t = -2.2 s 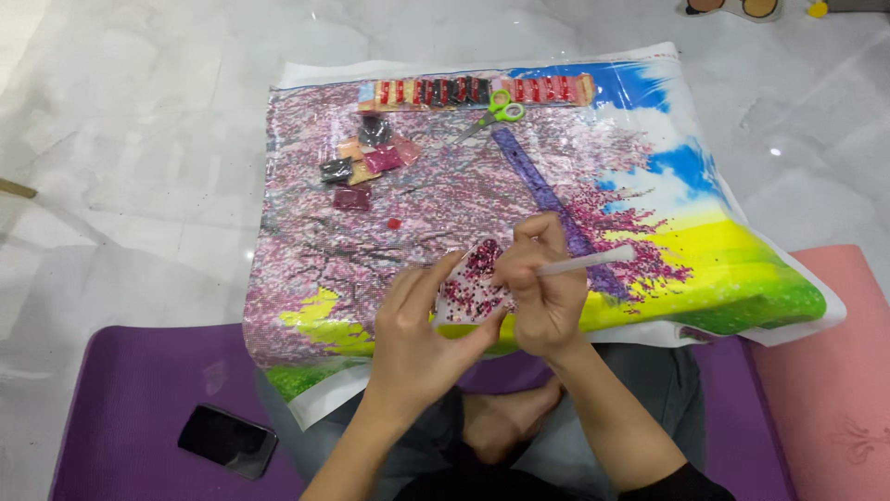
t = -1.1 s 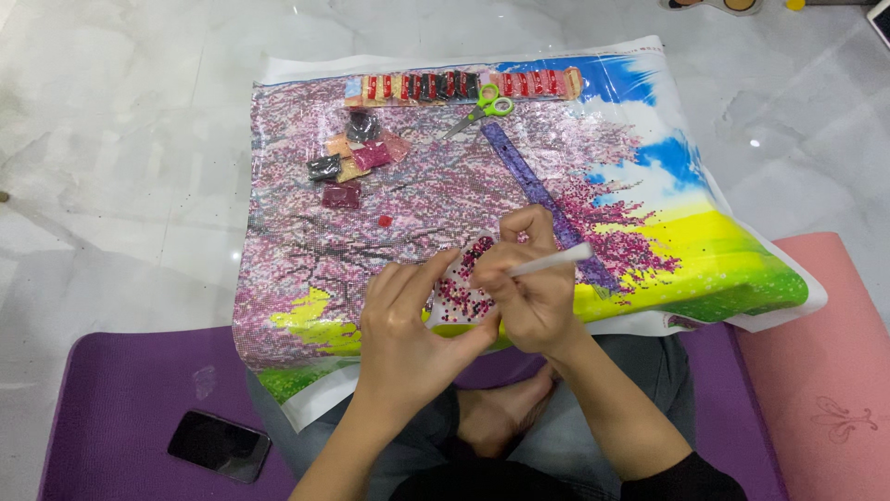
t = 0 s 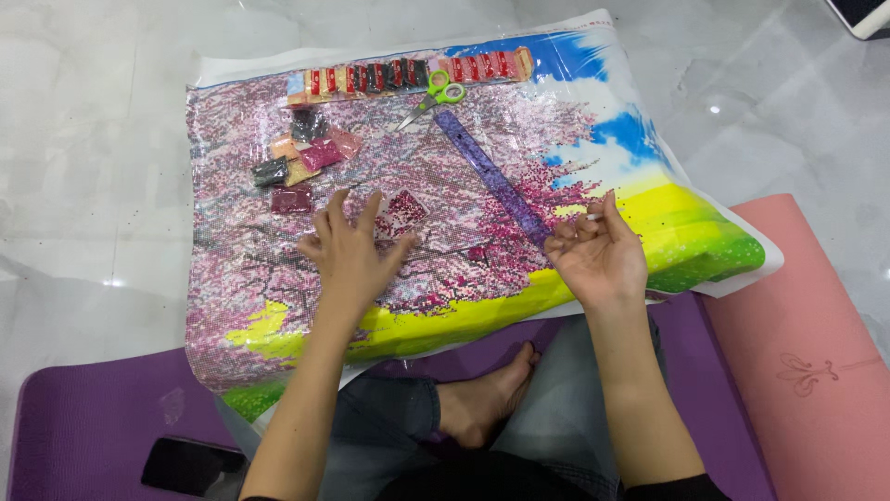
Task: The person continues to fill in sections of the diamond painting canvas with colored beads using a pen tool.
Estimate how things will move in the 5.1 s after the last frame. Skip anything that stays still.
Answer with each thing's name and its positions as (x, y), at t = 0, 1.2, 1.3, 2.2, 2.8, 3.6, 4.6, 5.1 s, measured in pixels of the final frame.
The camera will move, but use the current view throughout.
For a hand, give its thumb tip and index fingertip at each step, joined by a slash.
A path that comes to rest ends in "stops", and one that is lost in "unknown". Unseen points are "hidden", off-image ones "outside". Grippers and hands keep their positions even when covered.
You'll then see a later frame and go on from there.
white applicator pen: (595, 217) (490, 233) (490, 233) (486, 236) (584, 290) (499, 334) (570, 302) (582, 301)
purple plastic ruler: (495, 184) (495, 184) (495, 184) (495, 184) (503, 188) (467, 197) (505, 192) (498, 189)
left hand: (411, 238)/(378, 197) (460, 289)/(447, 263) (460, 290)/(447, 263) (461, 289)/(447, 264) (463, 289)/(449, 263) (451, 287)/(477, 258) (399, 245)/(401, 204) (412, 245)/(369, 198)
right hand: (612, 197)/(596, 211) (475, 242)/(472, 256) (474, 242)/(473, 257) (472, 245)/(470, 258) (553, 303)/(555, 264) (478, 312)/(470, 307) (558, 277)/(553, 278) (572, 281)/(562, 272)

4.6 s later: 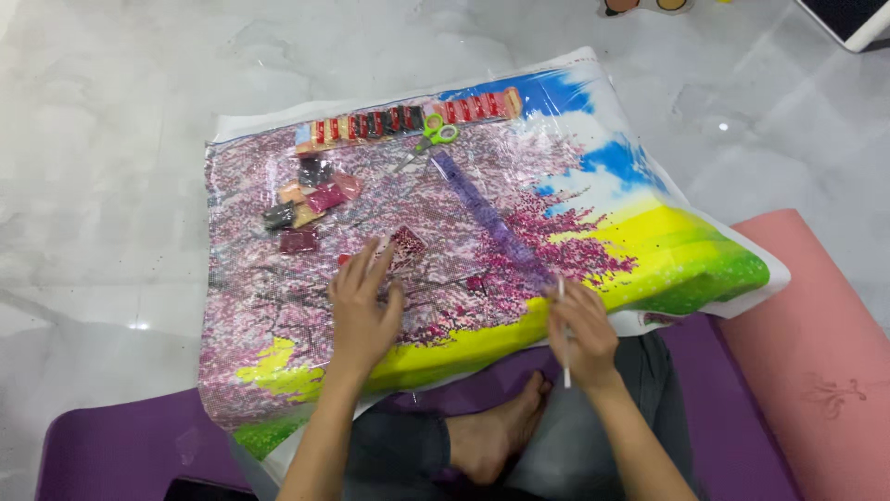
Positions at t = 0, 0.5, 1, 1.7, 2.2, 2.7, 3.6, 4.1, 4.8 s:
white applicator pen: (563, 331) (577, 329) (578, 261) (470, 269) (467, 284) (491, 260) (598, 244) (492, 257) (478, 264)
small bead tray: (400, 249) (398, 253) (393, 256) (413, 325) (412, 332) (425, 327) (406, 248) stops
left hand: (394, 282)/(395, 244) (409, 281)/(367, 239) (401, 278)/(362, 238) (422, 346)/(371, 300) (423, 352)/(371, 305) (431, 353)/(385, 302) (408, 272)/(383, 238) (456, 333)/(432, 284) (457, 325)/(428, 286)
right hand: (550, 306)/(546, 307) (567, 309)/(555, 301) (534, 249)/(515, 242) (403, 291)/(403, 305) (398, 303)/(403, 311) (432, 281)/(422, 298) (589, 237)/(572, 247) (464, 279)/(464, 294) (461, 281)/(458, 288)

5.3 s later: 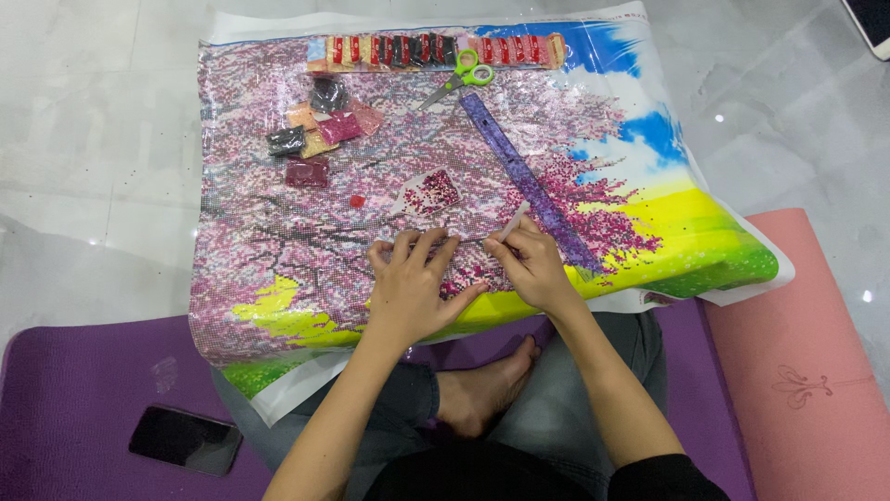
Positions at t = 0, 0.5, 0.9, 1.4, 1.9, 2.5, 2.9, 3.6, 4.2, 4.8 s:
white applicator pen: (509, 227) (562, 233) (602, 290) (550, 341) (522, 347) (525, 352) (581, 327) (654, 347) (611, 284) (606, 273)
small bead tray: (426, 195) (426, 195) (426, 195) (426, 195) (426, 195) (426, 195) (426, 195) (426, 240) (457, 292) (466, 315)
purple plastic ruler: (526, 181) (526, 181) (528, 184) (513, 201) (499, 200) (502, 204) (533, 198) (528, 193) stops
left hand: (484, 287)/(454, 242) (487, 288)/(456, 243) (485, 293)/(465, 242) (495, 285)/(484, 239) (503, 305)/(495, 258) (498, 285)/(486, 281) (469, 216)/(440, 168) (450, 263)/(418, 216) (470, 312)/(451, 262) (488, 335)/(456, 282)
right hand: (490, 243)/(485, 250) (529, 224)/(511, 225) (569, 284)/(577, 255) (525, 309)/(519, 303) (495, 317)/(494, 314) (508, 322)/(496, 319) (573, 294)/(564, 293) (634, 293)/(634, 276) (552, 268)/(523, 273) (541, 270)/(516, 289)

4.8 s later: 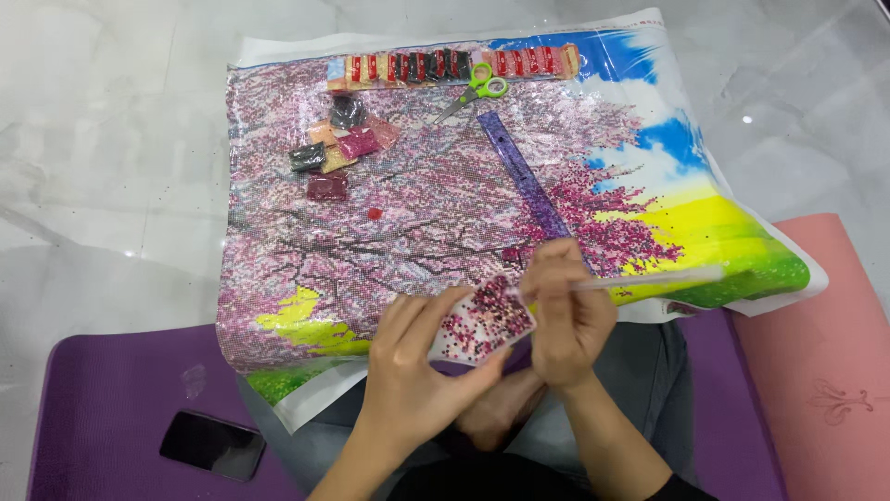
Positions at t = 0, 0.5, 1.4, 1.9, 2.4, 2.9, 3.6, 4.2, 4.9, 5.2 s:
white applicator pen: (619, 281) (639, 347) (573, 353) (569, 226) (607, 187) (612, 195) (566, 106) (568, 82) (578, 227) (558, 234)
small bead tray: (481, 323) (491, 361) (476, 355) (474, 273) (449, 216) stops
left hand: (503, 342)/(470, 290) (529, 379)/(489, 317) (515, 376)/(491, 307) (513, 295)/(490, 228) (466, 245)/(445, 192) (464, 244)/(437, 192) (462, 251)/(432, 192) (461, 253)/(429, 194) (486, 293)/(485, 253) (491, 308)/(488, 262)
right hand: (554, 278)/(529, 297) (545, 360)/(510, 351) (500, 367)/(492, 371) (505, 242)/(494, 273) (607, 177)/(587, 194) (602, 183)/(578, 202) (541, 102)/(523, 125) (564, 51)/(546, 76) (552, 228)/(534, 248) (523, 246)/(514, 263)

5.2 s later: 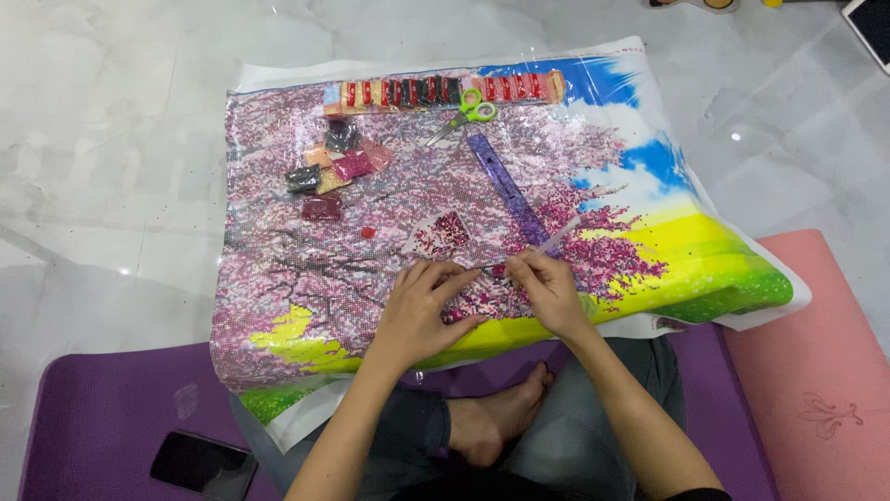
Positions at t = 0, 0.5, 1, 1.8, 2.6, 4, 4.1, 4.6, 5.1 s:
white applicator pen: (545, 246) (533, 247) (529, 250) (521, 257) (526, 250) (499, 212) (489, 214) (487, 222) (561, 203)
small bead tray: (438, 235) (438, 235) (438, 235) (438, 235) (438, 235) (452, 247) (450, 248) (448, 247) (456, 244)
left hand: (481, 319)/(478, 274) (484, 318)/(477, 273) (482, 314)/(476, 270) (482, 315)/(475, 270) (482, 317)/(474, 271) (467, 270)/(446, 227) (467, 270)/(445, 228) (462, 270)/(444, 228) (473, 268)/(445, 223)
right hand: (512, 258)/(504, 275) (507, 262)/(502, 278) (505, 262)/(502, 279) (501, 269)/(500, 280) (503, 264)/(499, 279) (464, 228)/(466, 232) (459, 230)/(460, 234) (460, 234)/(462, 241) (510, 211)/(502, 222)

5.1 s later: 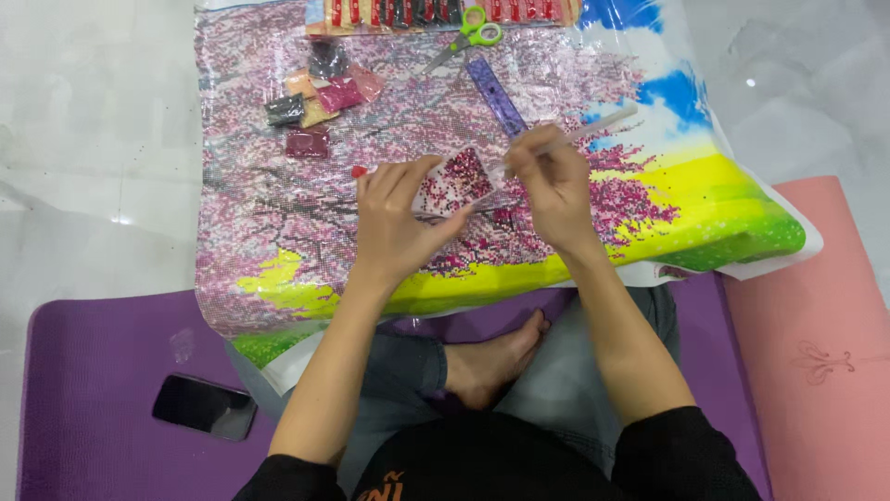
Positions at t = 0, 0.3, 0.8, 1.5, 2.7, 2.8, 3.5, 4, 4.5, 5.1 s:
white applicator pen: (573, 136) (560, 185) (561, 193) (567, 202) (565, 198) (565, 199) (567, 199) (571, 192) (647, 162) (629, 167)
small bead tray: (453, 184) (460, 206) (457, 209) (461, 208) (463, 207) (463, 208) (464, 209) (465, 208) (441, 179) (441, 175)
left hand: (472, 211)/(441, 161) (489, 233)/(451, 176) (483, 237)/(445, 177) (486, 237)/(448, 176) (487, 237)/(449, 176) (489, 237)/(450, 177) (490, 238)/(452, 175) (495, 243)/(456, 178) (454, 204)/(428, 158) (472, 229)/(448, 181)
right hand: (515, 145)/(505, 159) (493, 189)/(489, 206) (497, 197)/(493, 214) (497, 201)/(497, 217) (497, 200)/(494, 217) (497, 201)/(494, 215) (503, 193)/(496, 209) (507, 188)/(496, 206) (614, 156)/(598, 168) (603, 160)/(588, 174)

